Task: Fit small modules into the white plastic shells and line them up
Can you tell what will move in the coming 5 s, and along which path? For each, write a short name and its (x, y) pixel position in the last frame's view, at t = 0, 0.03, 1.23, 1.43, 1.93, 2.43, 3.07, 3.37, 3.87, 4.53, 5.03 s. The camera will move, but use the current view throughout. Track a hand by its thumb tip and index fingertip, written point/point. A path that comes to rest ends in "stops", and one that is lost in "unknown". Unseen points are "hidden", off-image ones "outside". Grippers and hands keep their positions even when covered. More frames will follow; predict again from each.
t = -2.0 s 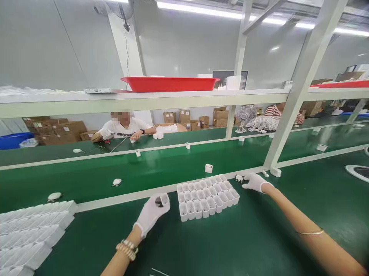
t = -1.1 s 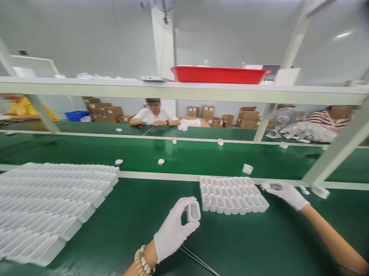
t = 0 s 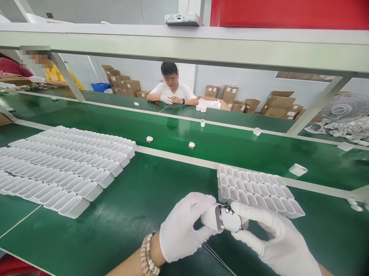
white plastic shell: (212, 219) (212, 218) (212, 217) (216, 220) (235, 230) (211, 239) (215, 230) (233, 211) (241, 169) (317, 172) (317, 172)
small white circuit module: (230, 220) (230, 220) (216, 212) (215, 210) (213, 206) (210, 213) (207, 221) hidden hidden hidden hidden
small white circuit module: (191, 145) (191, 145) (191, 145) (191, 145) (191, 145) (191, 145) (191, 145) (191, 145) (191, 145) (273, 177) (306, 190)
left hand: (215, 224)/(218, 203) (214, 224)/(218, 202) (211, 219)/(210, 201) (209, 218)/(208, 201) (208, 215)/(205, 191) (209, 228)/(218, 216) (199, 210)/(210, 194) (201, 205)/(206, 189) (199, 204)/(204, 188) (202, 209)/(207, 194) (219, 208)/(225, 196)
right hand: (237, 226)/(232, 207) (237, 226)/(231, 207) (216, 241)/(221, 197) (215, 242)/(219, 197) (212, 214)/(209, 191) (205, 244)/(203, 237) (212, 219)/(205, 214) (217, 208)/(214, 189) (229, 162)/(229, 171) (257, 154)/(256, 151) (288, 177)/(288, 175)

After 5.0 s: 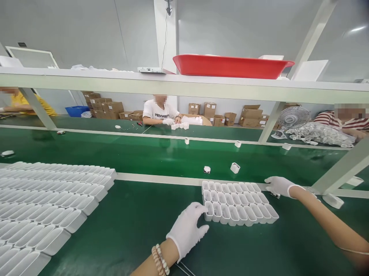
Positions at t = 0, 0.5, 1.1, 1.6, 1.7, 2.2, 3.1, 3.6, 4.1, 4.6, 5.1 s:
white plastic shell: (209, 211) (195, 224) (186, 222) (188, 231) (188, 230) (188, 228) (189, 228) (197, 234) (194, 263) (192, 242) (199, 260)
small white circuit module: (207, 169) (207, 169) (210, 175) (170, 265) (185, 248) (192, 230) (187, 228) (191, 243) (195, 254) (191, 243) (199, 257)
left hand: (204, 228)/(209, 214) (198, 228)/(197, 228) (194, 226)/(191, 212) (192, 235)/(196, 217) (190, 234)/(195, 214) (189, 232)/(193, 212) (192, 232)/(189, 213) (201, 243)/(197, 213) (190, 268)/(202, 250) (206, 251)/(204, 233) (211, 273)/(202, 271)
right hand: (264, 182)/(264, 181) (212, 168)/(211, 165) (212, 166)/(212, 165) (212, 230)/(201, 207) (211, 234)/(204, 223) (211, 232)/(206, 231) (195, 248)/(197, 209) (202, 235)/(193, 222) outside/(192, 267) (194, 255)/(192, 237) (202, 242)/(195, 243)

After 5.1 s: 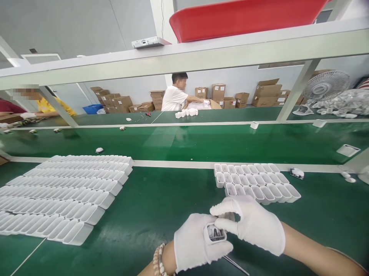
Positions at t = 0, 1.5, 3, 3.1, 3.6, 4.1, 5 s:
white plastic shell: (216, 234) (280, 155) stops
white plastic shell: (220, 179) (220, 180) (207, 209) (207, 211) (207, 215) (207, 215) (204, 218)
small white circuit module: (298, 173) (298, 173) (231, 192) (226, 206) (222, 213) (221, 214) (210, 216)
left hand: (228, 245)/(219, 243) (220, 186)/(220, 188) (208, 218)/(211, 194) (209, 219)/(211, 194) (210, 222)/(207, 194) (208, 220)/(207, 195) (207, 222)/(205, 202)
right hand: (217, 218)/(211, 219) (263, 146)/(262, 143) (237, 199)/(227, 178) (229, 213)/(221, 192) (227, 221)/(218, 215) (226, 218)/(218, 208) (213, 254)/(207, 204)

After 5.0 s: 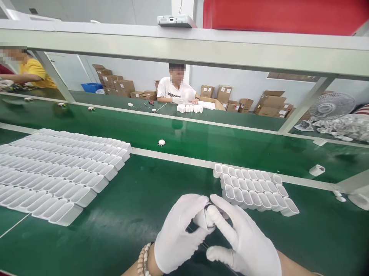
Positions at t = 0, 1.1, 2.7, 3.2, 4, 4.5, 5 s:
white plastic shell: (204, 217) (222, 246) (237, 208) (246, 189) (262, 160) stops
white plastic shell: (217, 170) (217, 170) (217, 170) (217, 170) (196, 185) (196, 190) (201, 203)
small white circuit module: (161, 143) (161, 143) (161, 143) (161, 143) (218, 153) (218, 155) (219, 207)
left hand: (207, 221)/(208, 202) (214, 248)/(226, 227) (207, 214)/(210, 185) (215, 184)/(213, 163) (199, 189)/(197, 178) (200, 200)/(196, 182) (204, 211)/(203, 190)
right hand: (211, 254)/(211, 204) (219, 248)/(206, 243) (218, 204)/(214, 205) unknown

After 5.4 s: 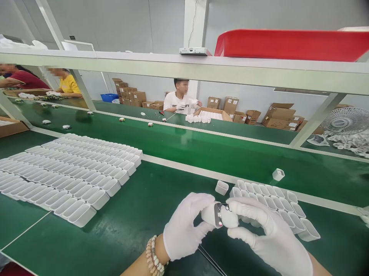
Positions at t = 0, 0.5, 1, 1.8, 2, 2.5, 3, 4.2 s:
white plastic shell: (212, 215) (212, 214) (215, 216) (218, 220) (217, 218) (215, 215) (214, 217) (208, 218)
small white circuit module: (228, 217) (225, 214) (220, 216) (229, 219) (229, 217) (227, 214) (223, 215) (215, 216)
left hand: (214, 223)/(216, 201) (213, 221)/(217, 202) (214, 221)/(211, 200) (223, 228)/(220, 207) (220, 228)/(216, 206) (209, 224)/(210, 205) (215, 226)/(209, 207) (219, 221)/(208, 215)
right hand: (232, 224)/(225, 212) (230, 222)/(224, 210) (216, 234)/(222, 200) (216, 231)/(213, 207) (218, 228)/(213, 209) (217, 228)/(212, 204) (217, 232)/(209, 209) (217, 238)/(213, 212)

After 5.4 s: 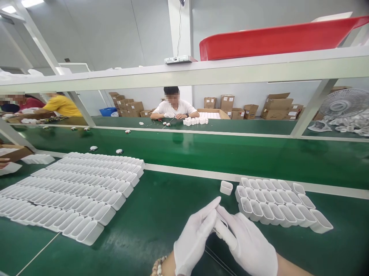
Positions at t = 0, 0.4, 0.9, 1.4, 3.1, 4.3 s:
white plastic shell: (216, 224) (213, 225) (213, 228) (220, 217) outside outside
white plastic shell: (226, 188) (226, 188) (226, 188) (226, 188) (227, 186) (200, 196)
small batch of white plastic shells: (279, 203) (279, 203) (279, 203) (279, 203) (275, 200) (260, 204)
left hand: (214, 211)/(218, 198) (216, 211)/(218, 197) (209, 206)/(219, 194) (209, 204)/(222, 196) (234, 194)/(220, 176) (211, 198)/(202, 185)
right hand: (226, 229)/(212, 216) (227, 227)/(210, 217) (227, 220)/(211, 206) (224, 214)/(217, 187) (316, 191)/(303, 184) (301, 183)/(279, 175)

